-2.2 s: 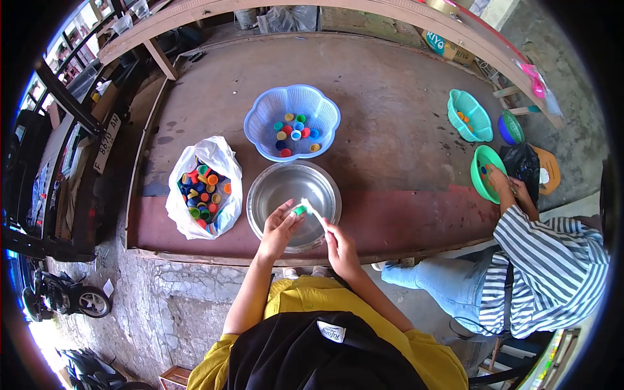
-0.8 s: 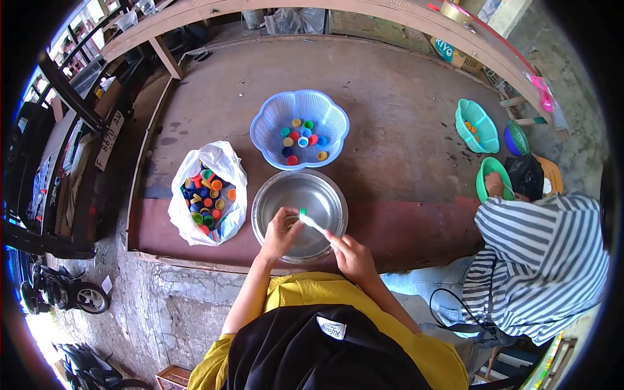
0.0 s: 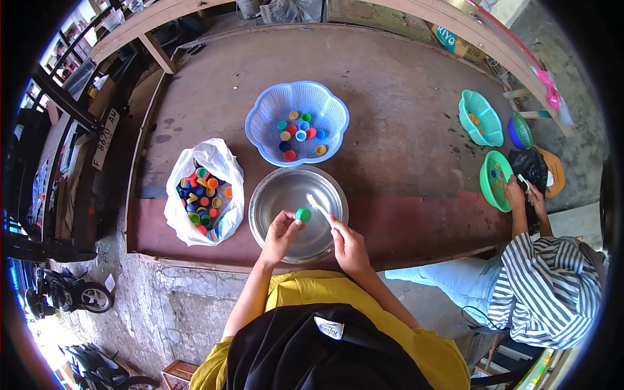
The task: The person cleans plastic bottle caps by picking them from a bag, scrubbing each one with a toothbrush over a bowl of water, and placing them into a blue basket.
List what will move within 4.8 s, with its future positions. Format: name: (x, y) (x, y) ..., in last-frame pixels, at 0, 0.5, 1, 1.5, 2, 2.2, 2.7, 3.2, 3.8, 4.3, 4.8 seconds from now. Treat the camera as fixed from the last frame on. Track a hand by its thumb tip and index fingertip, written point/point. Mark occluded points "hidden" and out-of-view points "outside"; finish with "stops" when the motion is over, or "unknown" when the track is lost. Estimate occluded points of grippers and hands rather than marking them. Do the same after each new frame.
white and pink toothbrush: (323, 211) (320, 215) (322, 214) (317, 213) (315, 213) (320, 211) (325, 214) (330, 209) (332, 210) (333, 214) (333, 221)
green bottle cap: (303, 214) (299, 210) (297, 209) (300, 208) (300, 210) (302, 210) (296, 208) (304, 213) (305, 213) (309, 209) (311, 152)
left hand: (298, 221)/(300, 218) (289, 215)/(298, 211) (289, 214)/(300, 209) (290, 214)/(301, 208) (292, 215)/(300, 209) (293, 215)/(299, 212) (286, 214)/(298, 207) (296, 217)/(301, 215) (298, 215)/(301, 215) (306, 211)/(301, 204) (289, 179)/(287, 165)
right hand: (334, 231)/(329, 215) (329, 236)/(323, 219) (331, 235)/(327, 218) (328, 236)/(321, 216) (328, 233)/(322, 217) (333, 232)/(328, 215) (332, 236)/(327, 219) (336, 228)/(331, 210) (339, 227)/(336, 213) (341, 230)/(338, 215) (343, 239)/(338, 225)

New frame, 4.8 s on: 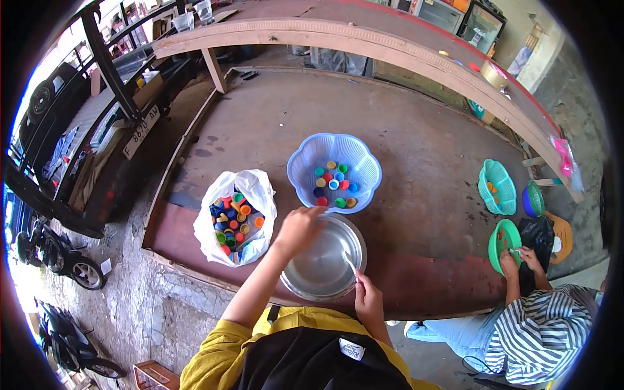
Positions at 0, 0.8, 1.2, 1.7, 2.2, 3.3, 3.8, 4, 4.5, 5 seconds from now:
white and pink toothbrush: (353, 268) (367, 278) (365, 288) (376, 306) (387, 298) (377, 300) (378, 291) (372, 281) (340, 270) (350, 273)
orange bottle cap: (245, 210) (246, 209) (295, 244) (320, 258) (324, 257) (335, 245) (322, 247) (321, 248) (325, 264) (325, 262)
left hand: (323, 224)/(323, 211) (249, 215)/(243, 204) (294, 251)/(296, 239) (318, 263)/(325, 254) (323, 264)/(326, 251) (336, 254)/(341, 227) (322, 253)/(326, 217) (320, 255)/(322, 218) (324, 271)/(307, 227) (325, 270)/(300, 227)
right hand: (359, 285)/(357, 272) (368, 297)/(372, 284) (365, 308)/(370, 295) (373, 324)/(379, 311) (384, 316)/(390, 303) (375, 318)/(381, 305) (376, 311)/(381, 298) (375, 302)/(376, 288) (348, 289)/(345, 273) (355, 292)/(353, 276)

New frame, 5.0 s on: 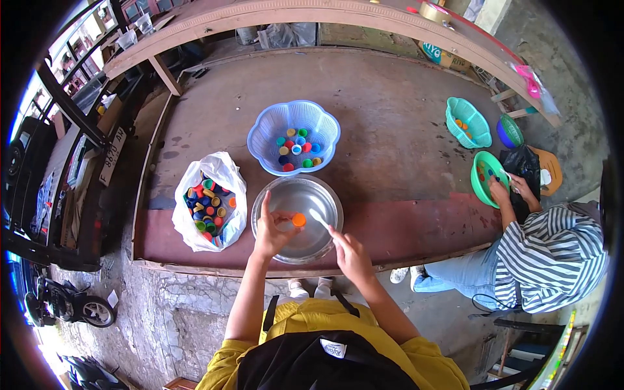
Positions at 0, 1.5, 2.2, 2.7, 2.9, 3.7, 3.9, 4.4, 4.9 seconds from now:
white and pink toothbrush: (326, 225) (323, 223) (320, 223) (314, 223) (321, 222) (315, 226) (316, 223) (316, 212) (308, 213)
orange bottle cap: (298, 220) (305, 224) (297, 214) (298, 221) (298, 222) (297, 218) (296, 216) (301, 216) (287, 193)
left hand: (301, 228)/(267, 192) (306, 231)/(272, 189) (300, 223)/(278, 195) (297, 227)/(287, 206) (294, 227)/(287, 209) (289, 220)/(293, 213) (294, 217)/(296, 209) (298, 221)/(299, 217) (292, 217)/(295, 214)
right hand: (336, 245)/(329, 227) (335, 241)/(328, 225) (330, 239)/(325, 226) (326, 243)/(321, 228) (329, 243)/(325, 229) (327, 245)/(321, 231) (327, 241)/(322, 227) (332, 230)/(322, 214) (321, 232)/(313, 213)

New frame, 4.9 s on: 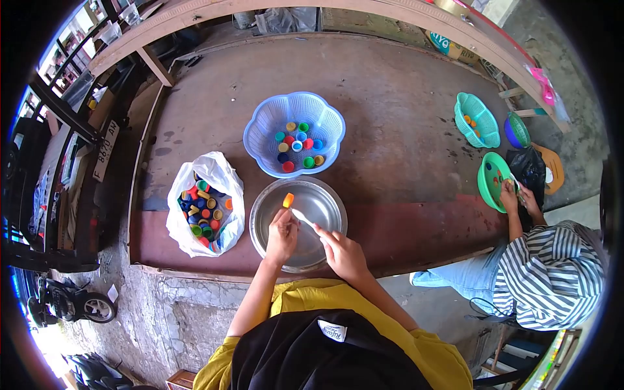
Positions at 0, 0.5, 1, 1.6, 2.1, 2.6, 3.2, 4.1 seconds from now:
white and pink toothbrush: (310, 223) (328, 217) (332, 221) (329, 228) (340, 237) (339, 239) (318, 240) (313, 246)
orange bottle cap: (288, 200) (292, 202) (296, 204) (294, 205) (297, 216) (303, 229) (301, 237) (302, 236)
left hand: (293, 225)/(296, 223) (287, 213)/(288, 200) (297, 209)/(298, 196) (301, 216)/(298, 199) (301, 226)/(300, 211) (307, 239)/(287, 203) (304, 243)/(270, 206) (305, 244)/(266, 207)
right hand: (324, 244)/(315, 224) (338, 236)/(333, 219) (343, 240)/(340, 223) (342, 246)/(336, 232) (350, 256)/(348, 242) (344, 260)/(344, 243) (331, 261)/(320, 245) (330, 265)/(319, 249)

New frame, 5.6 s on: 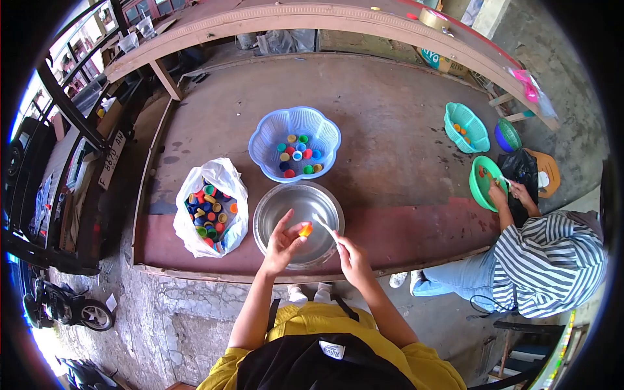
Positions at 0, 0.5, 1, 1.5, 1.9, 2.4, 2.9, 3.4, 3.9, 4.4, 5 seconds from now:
white and pink toothbrush: (328, 229) (325, 233) (328, 231) (314, 241) (316, 236) (313, 234) (315, 233) (317, 235) (317, 234) (316, 238) (313, 240)
left hand: (303, 239)/(292, 210) (301, 239)/(291, 212) (299, 236)/(294, 212) (290, 228)/(295, 219) (287, 226)/(298, 223) (290, 223)/(302, 220) (286, 224)/(297, 218) (291, 228)/(299, 218) (294, 224)/(299, 216) (293, 227)/(299, 222) (286, 226)/(298, 226)
right hand: (338, 247)/(335, 235) (336, 250)/(332, 236) (339, 250)/(335, 235) (323, 261)/(319, 243) (326, 254)/(321, 238) (322, 256)/(319, 236) (325, 251)/(322, 238) (328, 254)/(324, 237) (325, 250)/(321, 235) (327, 253)/(323, 239) (322, 259)/(318, 242)

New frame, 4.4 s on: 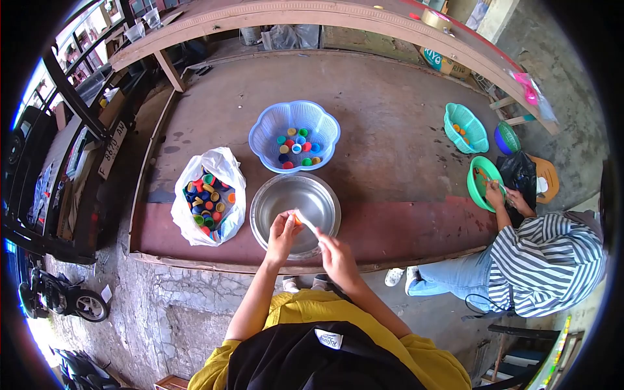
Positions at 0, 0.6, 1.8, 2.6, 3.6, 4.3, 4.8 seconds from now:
white and pink toothbrush: (312, 227) (309, 230) (312, 225) (311, 223) (329, 202) (320, 214) (310, 219)
orange bottle cap: (297, 220) (289, 222) (287, 218) (293, 212) (290, 191) (277, 132) (277, 132)
left hand: (289, 216)/(296, 212) (283, 215)/(295, 216) (280, 201)/(296, 222) (286, 205)/(297, 211) (283, 200)/(297, 207) (280, 162)/(281, 157) (221, 211)/(217, 206)
right hand: (323, 243)/(319, 229) (318, 249)/(314, 231) (328, 245)/(319, 230) (323, 237)/(320, 223) (330, 216)/(328, 198) (329, 230)/(325, 217) (322, 235)/(316, 221)

